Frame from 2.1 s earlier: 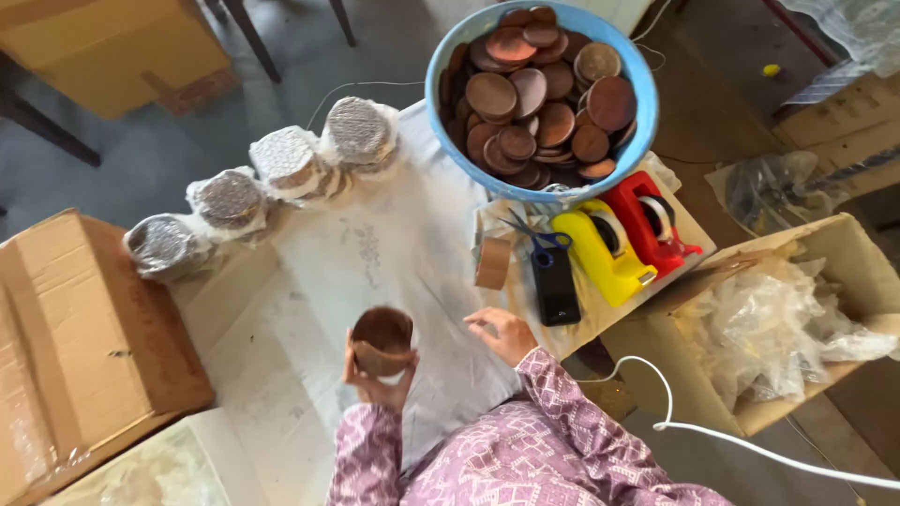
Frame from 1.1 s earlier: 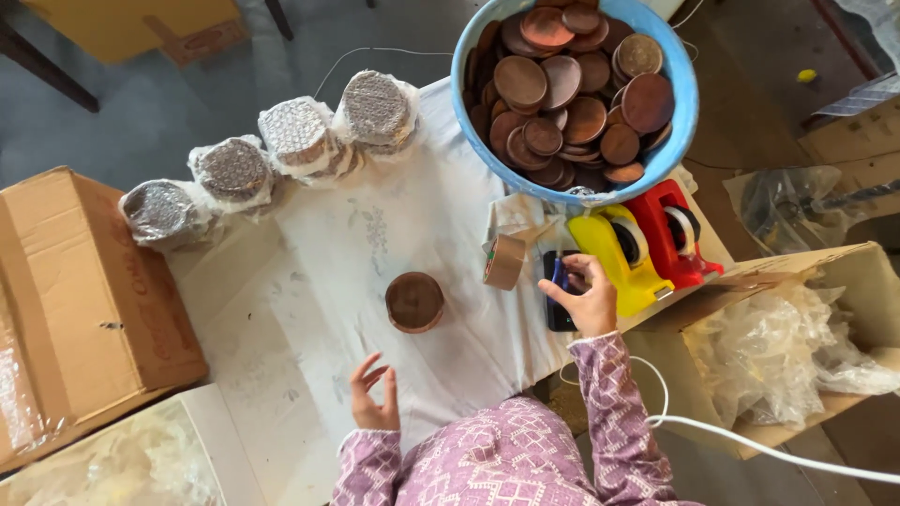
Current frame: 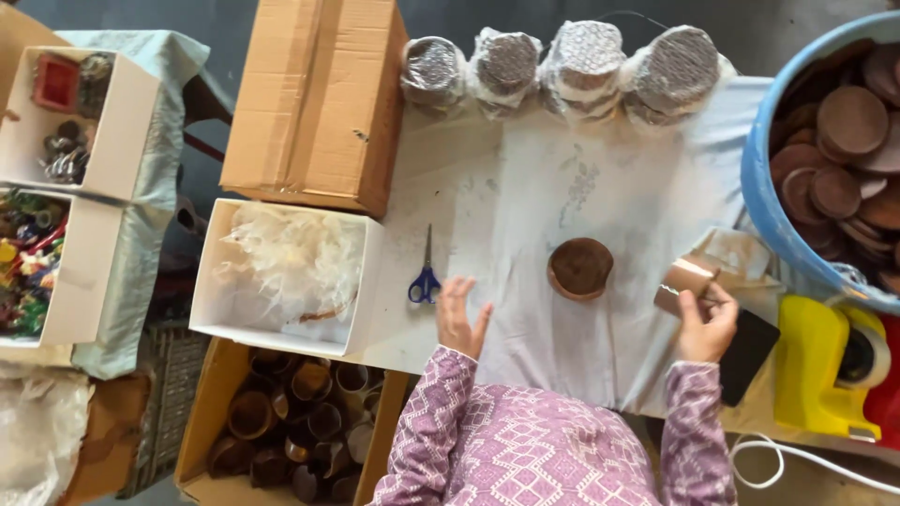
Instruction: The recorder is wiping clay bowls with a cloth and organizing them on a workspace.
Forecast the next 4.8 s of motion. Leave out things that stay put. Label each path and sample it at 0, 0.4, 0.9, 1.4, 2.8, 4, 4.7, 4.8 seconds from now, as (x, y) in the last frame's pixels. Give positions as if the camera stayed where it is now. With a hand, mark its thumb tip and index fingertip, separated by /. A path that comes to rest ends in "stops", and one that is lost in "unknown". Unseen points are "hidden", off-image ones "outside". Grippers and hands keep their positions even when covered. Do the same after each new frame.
brown packing tape roll: (685, 287) (495, 299) (301, 256) (305, 280) stops
white wiping cloth: (734, 261) (734, 261) (734, 261) (734, 261) (682, 247) (545, 322) (549, 357) (547, 357)
left hand: (490, 303)/(468, 278) (491, 299)/(479, 274) (313, 276)/(296, 251) (430, 317)/(429, 311) (535, 310)/(541, 286) (507, 318)/(514, 307) (538, 369)/(505, 320) (536, 346)/(519, 334)
right hand: (682, 295)/(706, 285) (539, 336)/(534, 309) (560, 315)/(558, 290) (598, 297)/(609, 281) (685, 271)/(691, 254) (557, 346)/(585, 302) (599, 330)/(583, 321) (597, 328)/(580, 319)

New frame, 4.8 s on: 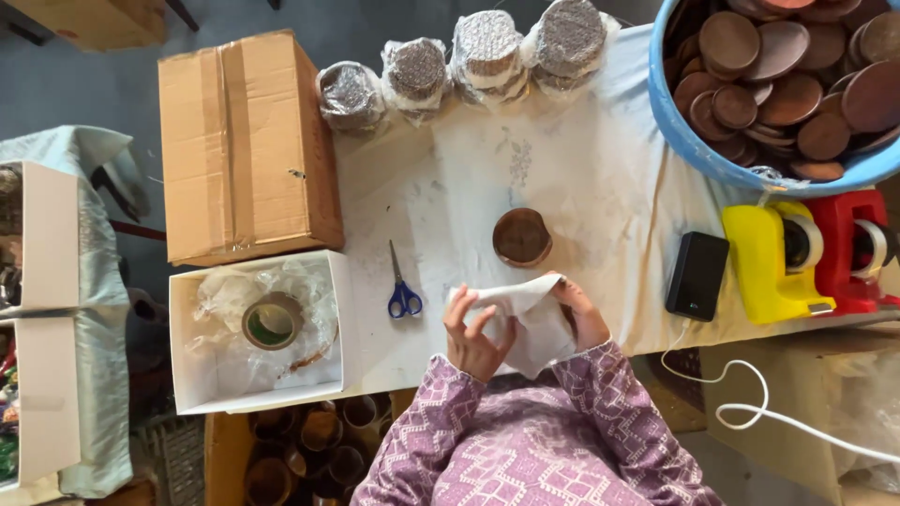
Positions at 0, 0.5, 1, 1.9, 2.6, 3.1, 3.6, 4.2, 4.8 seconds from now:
white wiping cloth: (520, 320) (548, 313) (533, 323) (530, 283) (521, 299) (556, 308) (539, 292) (525, 265) (596, 261)
left hand: (508, 314)/(487, 306) (490, 294)/(488, 287) (479, 296)/(488, 288) (479, 315)/(473, 305) (499, 301)/(493, 305) (547, 333)/(531, 262) (503, 312)/(504, 292) (556, 314)/(544, 277) (524, 273)/(522, 257)
right hand: (559, 282)/(543, 280) (568, 292)/(560, 284) (579, 274)/(564, 270) (578, 297)/(578, 280) (531, 299)/(537, 292) (548, 311)/(552, 298) (554, 305)/(554, 294) (549, 284)/(540, 267) (597, 266)/(597, 259)

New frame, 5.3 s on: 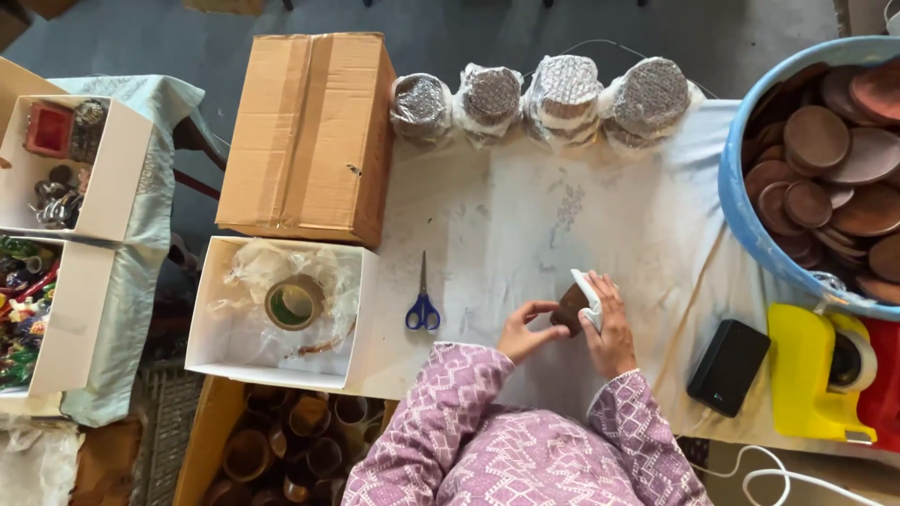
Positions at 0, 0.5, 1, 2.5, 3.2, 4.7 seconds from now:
small brown bowl: (571, 309) (555, 272) (547, 286) (537, 288) (542, 286) (558, 273)
white wiping cloth: (588, 297) (554, 301) (575, 264) (552, 262) (562, 251) (582, 250)
left hand: (565, 335)/(557, 305) (554, 305)/(555, 288) (548, 311)/(550, 292) (543, 311)/(543, 297) (546, 306)/(546, 292) (557, 299)/(559, 282)
right hand: (579, 312)/(586, 277) (552, 325)/(564, 284) (568, 273)/(575, 265) (551, 272)/(560, 247) (564, 262)/(568, 247) (593, 257)/(581, 244)

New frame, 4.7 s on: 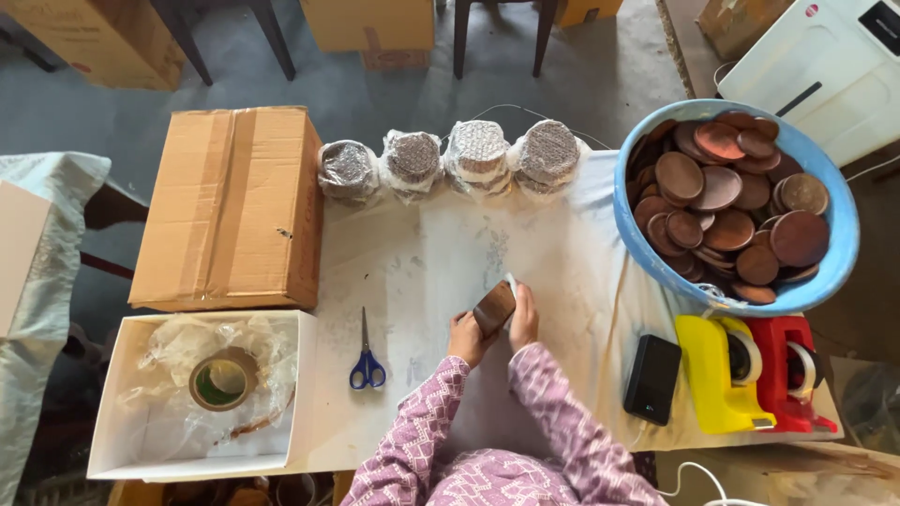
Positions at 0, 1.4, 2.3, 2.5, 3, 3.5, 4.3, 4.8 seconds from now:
small brown bowl: (494, 308) (498, 321) (493, 325) (491, 328) (495, 320) (514, 317) (512, 317) (495, 326)
white wiping cloth: (512, 284) (513, 306) (502, 319) (487, 296) (502, 319) (496, 319) (494, 314) (489, 292)
left hand: (496, 333)/(496, 317) (505, 328)/(487, 334) (499, 359)/(481, 309) (505, 359)/(474, 306) (499, 356)/(478, 306) (495, 343)/(489, 312) (492, 345)/(485, 315) (507, 355)/(477, 305)
right hand: (522, 289)/(510, 279) (526, 295)/(521, 287) (490, 340)/(489, 306) (479, 308)/(491, 272) (489, 338)/(498, 303) (469, 335)/(477, 299) (472, 333)/(476, 298) (485, 296)/(495, 265)

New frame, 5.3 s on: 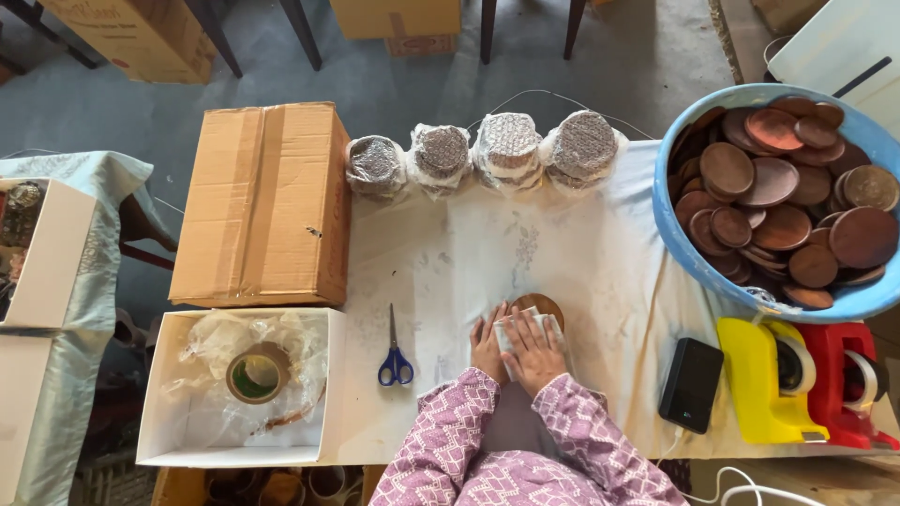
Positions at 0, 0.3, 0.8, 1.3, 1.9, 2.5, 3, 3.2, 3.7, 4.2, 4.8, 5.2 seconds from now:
small brown bowl: (536, 318) (521, 326) (530, 316) (532, 317) (519, 329) (535, 317) (520, 324) (531, 318) (530, 322) (522, 325) (526, 322) (530, 328)
white wiping cloth: (525, 336) (509, 288) (525, 330) (513, 310) (516, 297) (526, 336) (516, 296) (527, 339) (502, 297) (519, 308) (540, 343) (578, 315)
left hand: (518, 345)/(513, 310) (533, 355)/(501, 307) (513, 355)/(503, 309) (519, 350)/(512, 322) (528, 355)/(499, 304) (512, 345)/(507, 310) (529, 359)/(500, 305) (515, 354)/(501, 307) (522, 349)/(505, 319) (524, 358)/(498, 306) (527, 356)/(497, 304) (541, 356)/(529, 302)
right hand: (502, 352)/(507, 315) (501, 286)/(513, 257) (503, 347)/(509, 310) (494, 322)/(501, 287) (506, 306)/(517, 270) (504, 352)/(509, 314) (511, 305)/(521, 275) (509, 357)/(515, 321) (483, 312)/(491, 277) (502, 319)/(519, 281) (538, 347)/(553, 321) (575, 329)/(583, 312)

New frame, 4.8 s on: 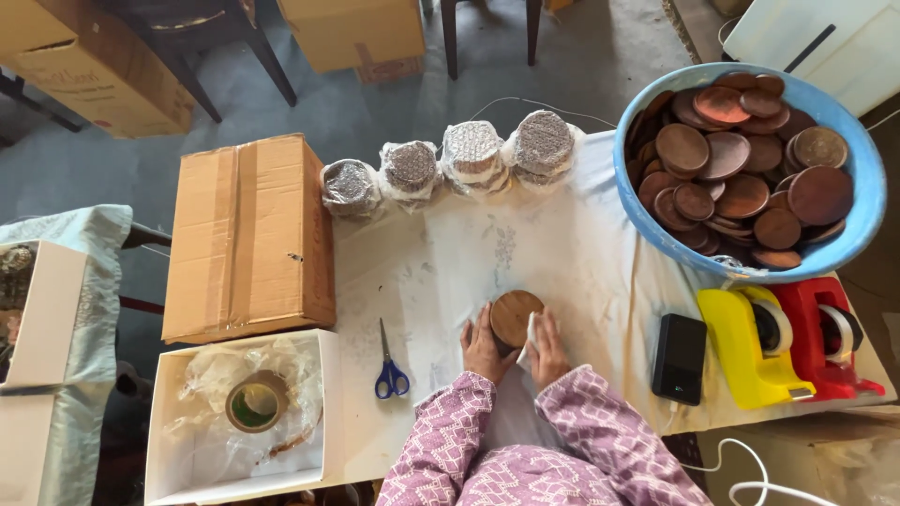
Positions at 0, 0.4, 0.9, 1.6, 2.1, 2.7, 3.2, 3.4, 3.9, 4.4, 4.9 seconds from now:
small brown bowl: (515, 319) (517, 323) (498, 326) (492, 324) (499, 343) (510, 341) (512, 344) (511, 344) (508, 342) stops
white wiping cloth: (530, 337) (564, 307) (501, 317) (487, 293) (482, 307) (489, 315) (497, 309) (498, 320) (494, 309) (502, 313) (496, 306)
left hand: (520, 353)/(485, 305) (531, 350)/(513, 297) (512, 345)/(481, 287) (514, 350)/(478, 293) (522, 357)/(499, 327) (525, 353)/(512, 339) (530, 346)/(521, 329) (526, 348)/(518, 329) (531, 354)/(527, 331) (525, 344)/(519, 324) (533, 348)/(528, 325)
right hand: (529, 341)/(540, 314) (562, 320)/(569, 304) (493, 324)/(494, 294) (485, 282)/(489, 279) (480, 296)/(485, 304) (486, 301)/(493, 314) (494, 305)/(498, 288) (489, 338)/(492, 311) (487, 292)/(501, 300) (496, 322)/(499, 296) (491, 288)/(500, 288)

